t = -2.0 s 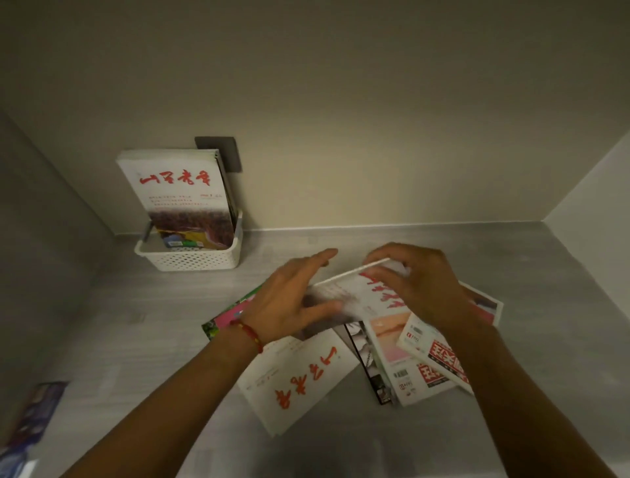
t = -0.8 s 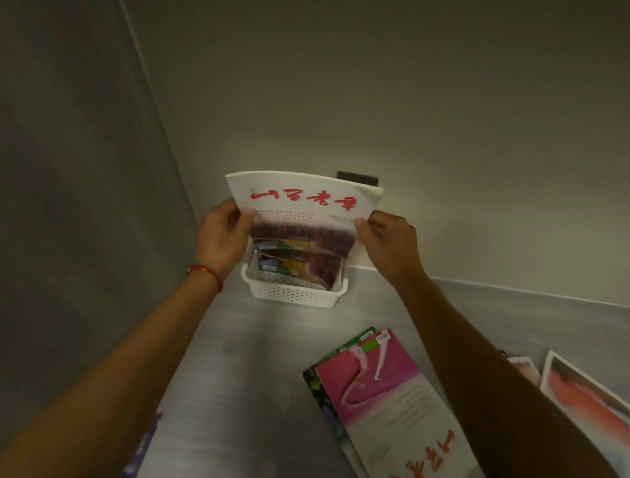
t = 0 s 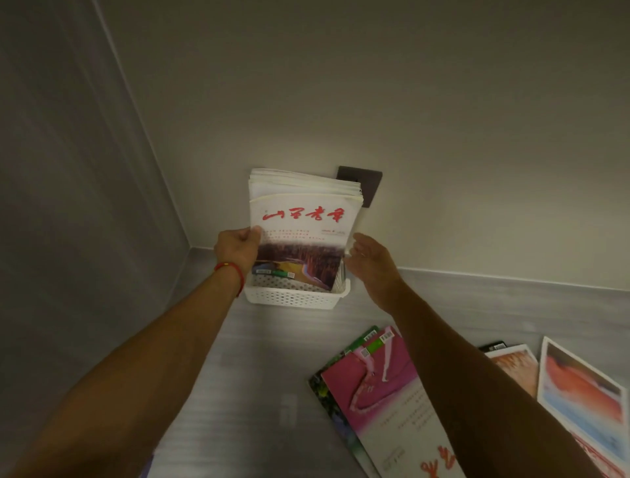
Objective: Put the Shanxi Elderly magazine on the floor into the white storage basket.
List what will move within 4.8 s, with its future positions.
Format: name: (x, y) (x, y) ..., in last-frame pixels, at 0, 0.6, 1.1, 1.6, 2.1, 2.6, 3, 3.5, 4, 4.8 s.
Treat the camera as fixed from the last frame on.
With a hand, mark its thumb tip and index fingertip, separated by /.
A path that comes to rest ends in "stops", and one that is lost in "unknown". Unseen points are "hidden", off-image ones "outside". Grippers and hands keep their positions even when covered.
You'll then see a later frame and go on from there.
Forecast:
Shanxi Elderly magazine with pink cover: (392, 414) (392, 414) (401, 420) (426, 392) (359, 338) (302, 222) (299, 247) (304, 240) (303, 235) (303, 234)
left hand: (259, 227)/(257, 233) (305, 349)/(309, 322) (383, 438)/(396, 390) (419, 377)/(429, 353) (316, 333)/(319, 324) (245, 222)/(249, 231) (250, 241)/(256, 250) (255, 229)/(255, 240) (257, 229)/(256, 239) (256, 235)/(248, 233)
right hand: (348, 262)/(342, 250) (433, 411)/(447, 384) (449, 412)/(445, 393) (500, 347)/(499, 319) (428, 313)/(422, 326) (363, 214)/(363, 218) (349, 237)/(346, 239) (342, 262)/(343, 249) (316, 260)/(316, 249) (316, 273)/(314, 260)

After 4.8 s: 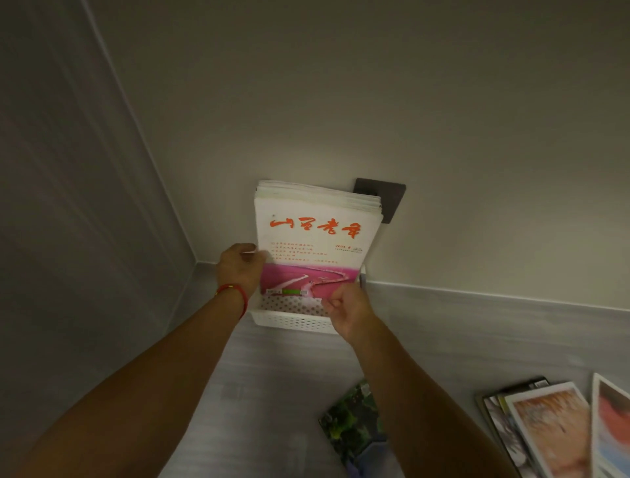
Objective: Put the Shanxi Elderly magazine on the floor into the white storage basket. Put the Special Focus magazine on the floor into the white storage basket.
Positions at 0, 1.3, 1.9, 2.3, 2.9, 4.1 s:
Shanxi Elderly magazine with pink cover: (315, 252) (314, 236) (314, 236) (314, 236) (314, 236) hidden
Shanxi Elderly magazine with green landscape cover: (359, 439) outside (386, 402) (332, 255) (309, 265) (364, 252)
Special Focus magazine with blue and red cover: (613, 429) (613, 429) (613, 429) (613, 429) (613, 429) (628, 457)
left hand: (264, 252)/(255, 250) (450, 472)/(451, 435) (330, 386)/(330, 371) (258, 267)/(258, 277) (263, 262)/(260, 267) outside
right hand: (330, 295)/(327, 280) (523, 460)/(515, 444) (459, 381)/(450, 381) (413, 261)/(411, 265) (366, 265)/(360, 270) outside

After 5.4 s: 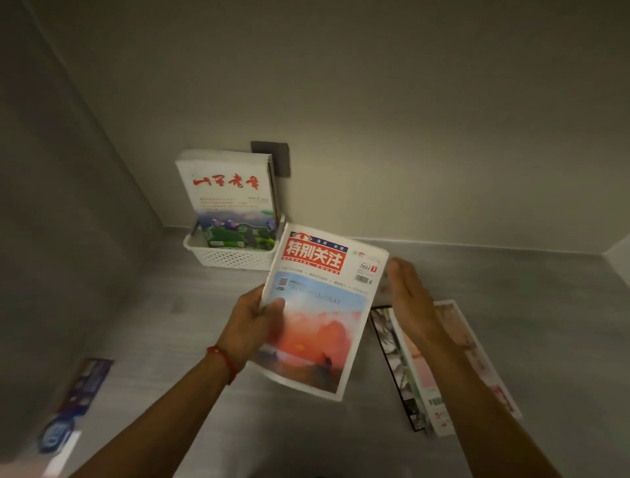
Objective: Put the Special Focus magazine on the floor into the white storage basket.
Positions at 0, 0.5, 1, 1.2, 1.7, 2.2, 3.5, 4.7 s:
Special Focus magazine with blue and red cover: (320, 310) (218, 202) (226, 219) (226, 211) (228, 210) (228, 210) (228, 210) hidden
Special Focus magazine with peach cover: (458, 360) (458, 360) (458, 360) (458, 360) (458, 360) (443, 361) (271, 273) (230, 214)
left hand: (285, 295)/(293, 285) (167, 194)/(174, 198) (190, 218)/(195, 211) (192, 219)/(195, 205) (238, 291)/(248, 267) (336, 406)/(352, 370) (238, 253)/(244, 243) (200, 223)/(191, 209)
right hand: (390, 263)/(382, 261) (250, 193)/(253, 189) (255, 208)/(253, 214) (248, 214)/(244, 199) (347, 302)/(343, 290) (454, 402)/(498, 390) (306, 261)/(304, 250) (276, 242)/(273, 230)

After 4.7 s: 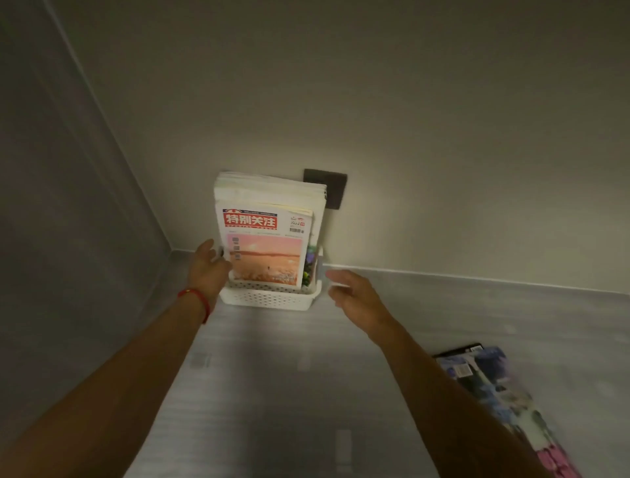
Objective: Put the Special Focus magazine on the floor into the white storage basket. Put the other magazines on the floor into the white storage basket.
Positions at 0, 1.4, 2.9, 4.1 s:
magazine with woman in hat and pink title: (507, 409) (555, 404) (264, 248) (269, 231)
black-bordered magazine with illustrated girl: (461, 350) (461, 350) (461, 350) (476, 416)
left hand: (234, 262)/(220, 242) (508, 399)/(518, 343) (221, 244)/(222, 245) (375, 475)/(389, 425)
right hand: (333, 291)/(325, 275) (584, 392)/(579, 387) (292, 260)/(296, 246) (505, 468)/(550, 441)

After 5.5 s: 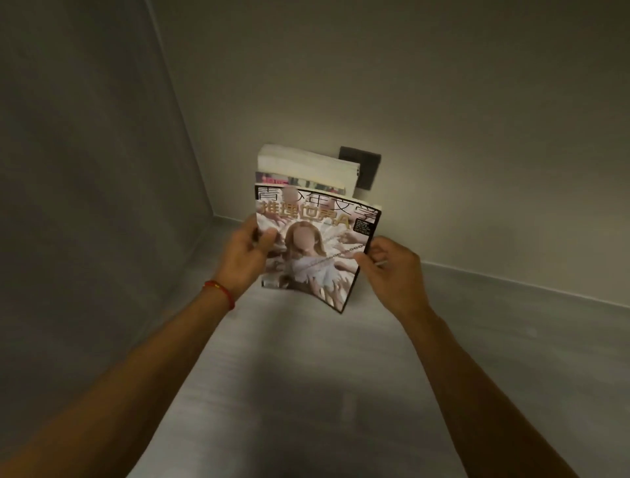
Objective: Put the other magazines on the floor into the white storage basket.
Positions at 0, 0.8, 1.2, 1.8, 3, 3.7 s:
black-bordered magazine with illustrated girl: (311, 246) (288, 215) (293, 221) (292, 237) (120, 384) (109, 378)
white perforated storage basket: (293, 266) (293, 266) (292, 265) (290, 284) (174, 410) (143, 414)
stack of white Shanxi Elderly magazines: (308, 162) (308, 162) (312, 164) (306, 177) (51, 316) (34, 322)
left hand: (273, 231)/(276, 233) (260, 223)/(256, 205) (270, 234)/(269, 212) (272, 245)/(265, 224) (105, 432)/(39, 441) (49, 471)/outside
right hand: (355, 254)/(360, 254) (331, 230)/(333, 228) (313, 238)/(332, 218) (310, 246)/(327, 231) (147, 363)/(141, 319) (135, 349)/(135, 301)

